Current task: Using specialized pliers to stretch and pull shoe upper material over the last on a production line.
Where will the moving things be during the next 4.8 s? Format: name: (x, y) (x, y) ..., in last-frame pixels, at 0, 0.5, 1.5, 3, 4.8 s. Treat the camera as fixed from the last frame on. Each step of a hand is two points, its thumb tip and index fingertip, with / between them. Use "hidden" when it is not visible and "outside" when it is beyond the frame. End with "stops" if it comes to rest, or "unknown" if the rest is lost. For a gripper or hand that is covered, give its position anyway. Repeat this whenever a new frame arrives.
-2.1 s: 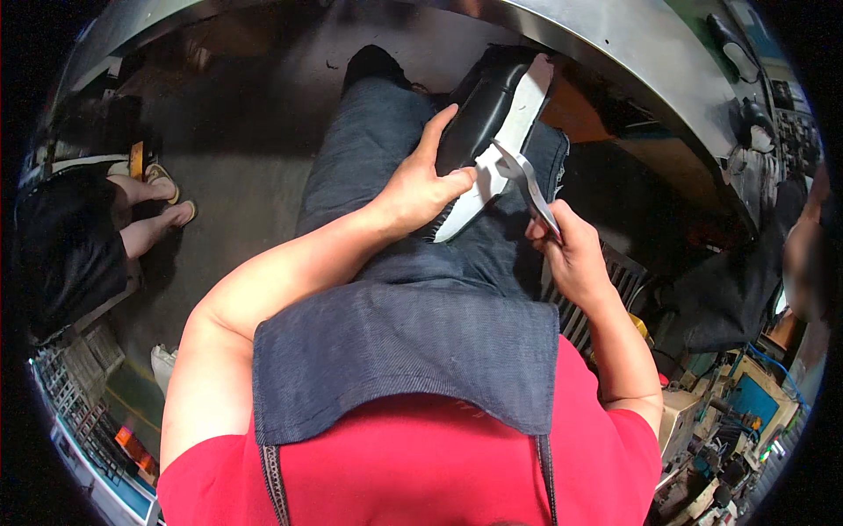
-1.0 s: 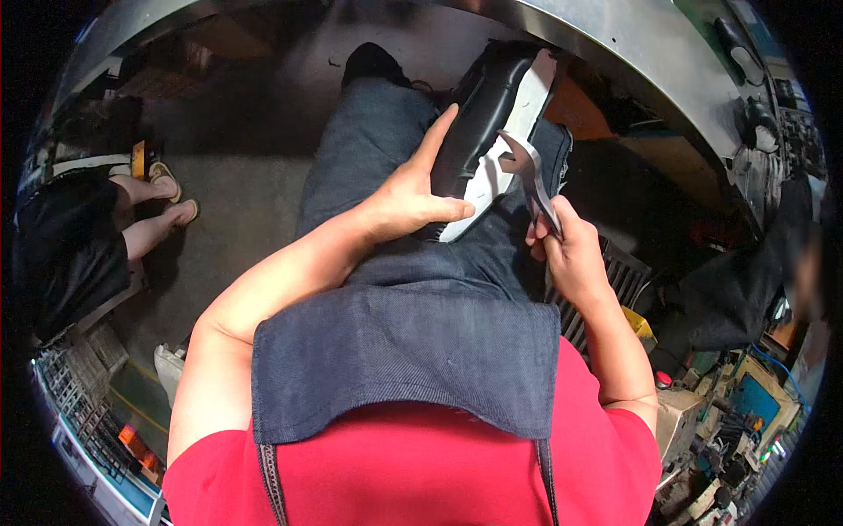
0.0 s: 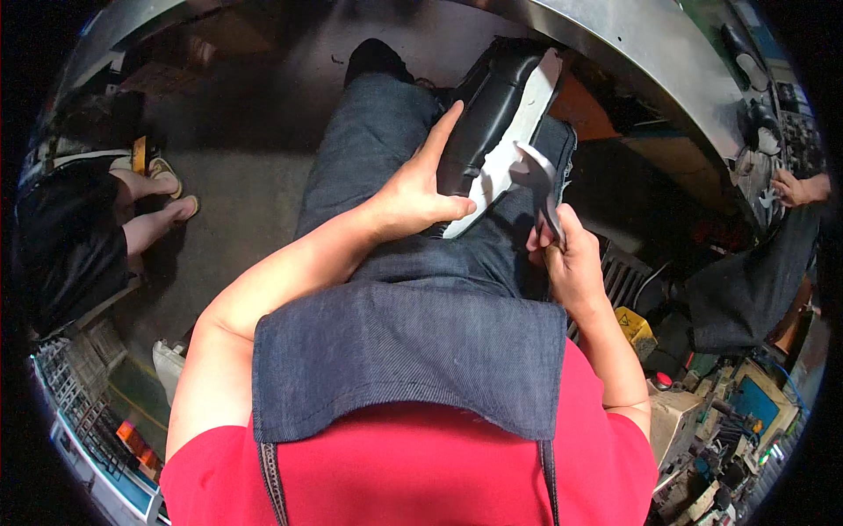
metal lasting pliers: (547, 191) (520, 200) (523, 191) (527, 192) (574, 183)
left hand: (470, 208)/(458, 104) (469, 200)/(459, 102) (476, 204)/(465, 106) (483, 202)/(467, 97) (488, 147)/(481, 113)
right hand: (542, 240)/(542, 238) (565, 248)/(553, 230) (553, 206)/(555, 201) (541, 232)/(541, 225) (503, 220)/(526, 208)

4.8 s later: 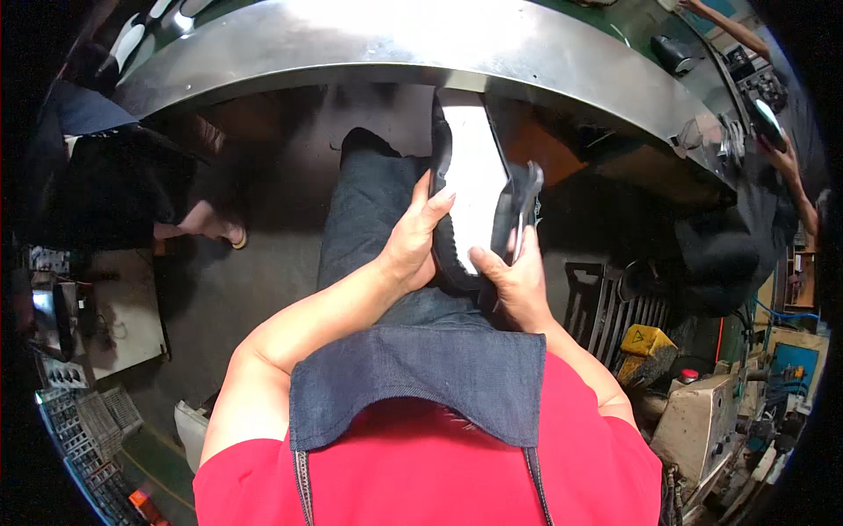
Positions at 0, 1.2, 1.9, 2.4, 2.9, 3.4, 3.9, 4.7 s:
metal lasting pliers: (528, 204) (478, 226) (478, 217) (489, 221) (485, 207) (496, 196) (496, 188) (509, 184)
black shoe on a last with white insole: (470, 188) (457, 199) (457, 196) (457, 197) (460, 198) (459, 201) (458, 199) (465, 200)
left hand: (450, 191)/(447, 170) (444, 221)/(431, 184) (452, 232)/(431, 179) (448, 222)/(427, 174) (455, 219)/(430, 171) (448, 193)/(433, 179) (460, 184)/(453, 156) (471, 176)/(460, 155)
right hand: (475, 246)/(497, 236) (517, 268)/(491, 249) (518, 222)/(513, 215) (531, 235)/(520, 227) (512, 239)/(511, 234) (527, 230)/(509, 219) (523, 211)/(521, 203) (525, 227)/(516, 223)

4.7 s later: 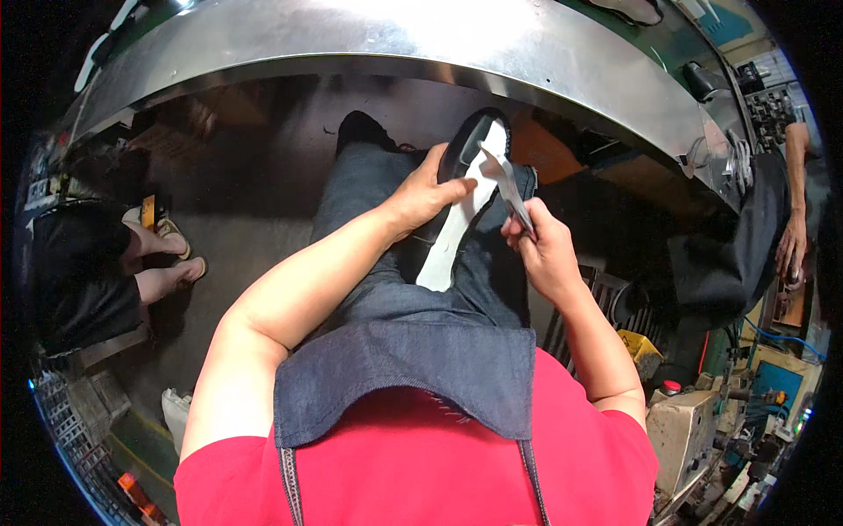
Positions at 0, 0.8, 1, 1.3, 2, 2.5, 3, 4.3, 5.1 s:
metal lasting pliers: (510, 189) (470, 210) (466, 199) (471, 228) (601, 288) (557, 241) (499, 222) (480, 169) (504, 221)
black shoe on a last with white insole: (461, 200) (451, 204) (449, 203) (453, 197) (595, 165) (698, 72) stops
black shoe on a last with white insole: hidden hidden hidden hidden outside outside outside (445, 200) (446, 198)
left hand: (470, 178)/(460, 153) (439, 246)/(434, 174) (440, 247)/(435, 173) (413, 177)/(439, 171) (609, 172)/(602, 136) outside outside (461, 245)/(468, 181) (460, 172)/(467, 115)
right hand: (522, 234)/(513, 230) (499, 236)/(501, 231) (498, 220)/(496, 216) (505, 248)/(502, 242) (584, 299)/(579, 287) (544, 268)/(548, 266) (493, 263)/(494, 254) (460, 242)/(482, 204) (507, 291)/(492, 251)

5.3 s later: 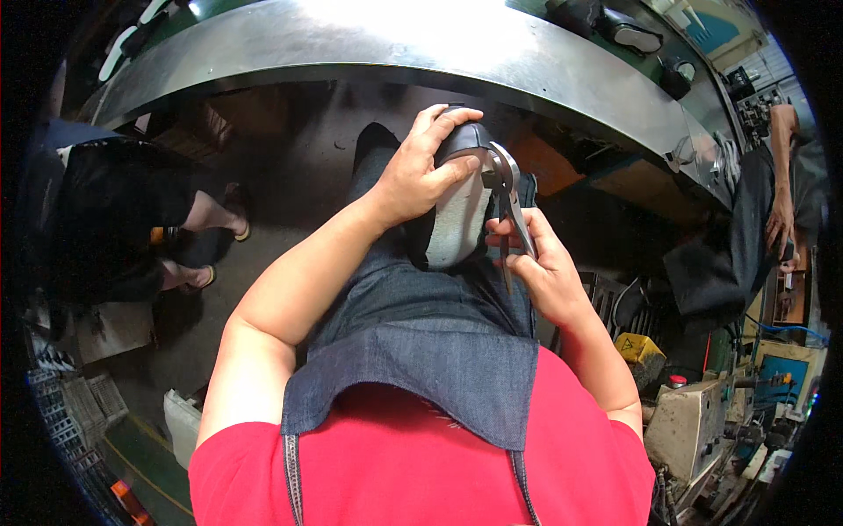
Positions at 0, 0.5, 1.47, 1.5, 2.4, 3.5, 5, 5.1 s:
metal lasting pliers: (510, 200) (498, 187) (501, 161) (500, 162) (494, 179) (507, 195) (495, 234) (494, 234)
black shoe on a last with white insole: (456, 195) (453, 194) (449, 192) (450, 193) (464, 205) (471, 208) stops
left hand: (473, 165)/(476, 118) (470, 157)/(475, 120) (433, 170)/(432, 162) (439, 177)/(434, 161) (450, 183)/(432, 164) (471, 179)/(448, 159) (461, 243)/(439, 184) (461, 228)/(438, 185)
right hand: (513, 261)/(499, 231) (502, 230)/(497, 217) (505, 195)/(500, 190) (504, 194)/(499, 188) (518, 212)/(514, 203) (532, 220)/(528, 213) (512, 258)/(516, 247) (513, 259)/(516, 248)

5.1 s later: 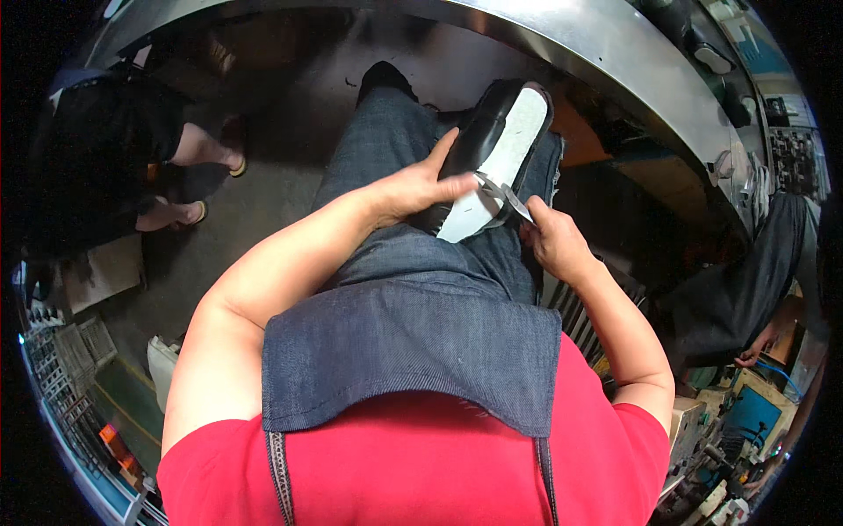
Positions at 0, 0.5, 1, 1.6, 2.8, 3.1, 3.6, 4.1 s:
metal lasting pliers: (511, 199) (508, 177) (505, 206) (512, 216) (601, 126) (505, 194) (496, 193) (511, 199)
left hand: (477, 188)/(456, 134) (480, 201)/(459, 133) (457, 231)/(454, 145) (474, 195)/(456, 142) (489, 168)/(483, 131) (468, 188)/(460, 151) (469, 188)/(454, 146) (470, 171)/(464, 130)
right hand: (527, 230)/(533, 219) (531, 215)/(528, 208) (525, 237)/(525, 227) (528, 246)/(523, 235) (582, 187)/(585, 171) (539, 252)/(514, 220) (537, 223)/(533, 210) (541, 222)/(542, 212)

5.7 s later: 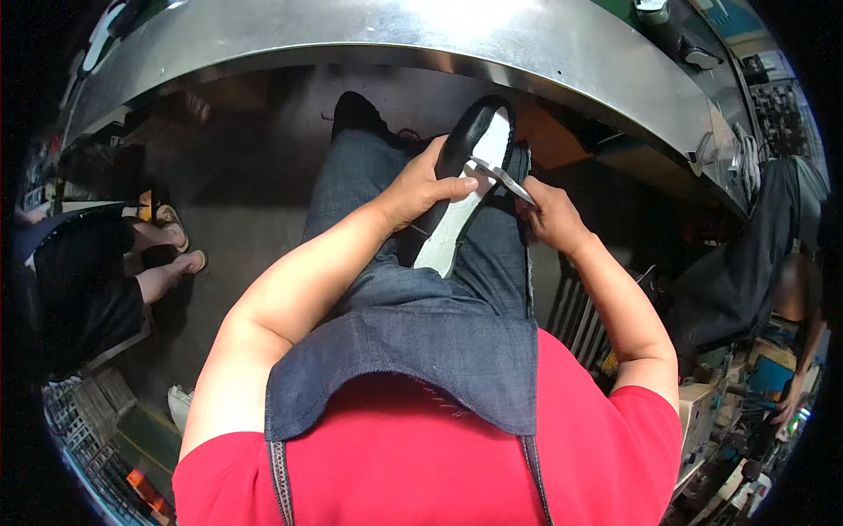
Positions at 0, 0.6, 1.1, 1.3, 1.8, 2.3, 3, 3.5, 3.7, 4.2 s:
metal lasting pliers: (506, 181) (533, 198) (525, 164) (521, 171) (502, 177) (499, 186) (572, 258) (636, 171) (642, 127) (710, 212)
black shoe on a last with white insole: (460, 187) (464, 192) (460, 191) (461, 189) (461, 191) (457, 188) (561, 158) (657, 107) (675, 128) (669, 113)
left hand: (475, 183)/(469, 146) (482, 156)/(471, 138) (482, 165)/(470, 143) (478, 174)/(469, 143) (466, 212)/(456, 150) (458, 212)/(450, 153) (527, 206)/(536, 119) (592, 12)/outside (560, 57)/(581, 42) (633, 110)/(688, 92)
right hand: (525, 204)/(526, 200) (545, 242)/(539, 233) (530, 211)/(525, 204) (535, 212)/(530, 208) (520, 222)/(516, 216) (522, 220)/(517, 212) (558, 282)/(560, 286) (615, 184)/(612, 165) (648, 151)/(646, 139) (691, 219)/(692, 217)

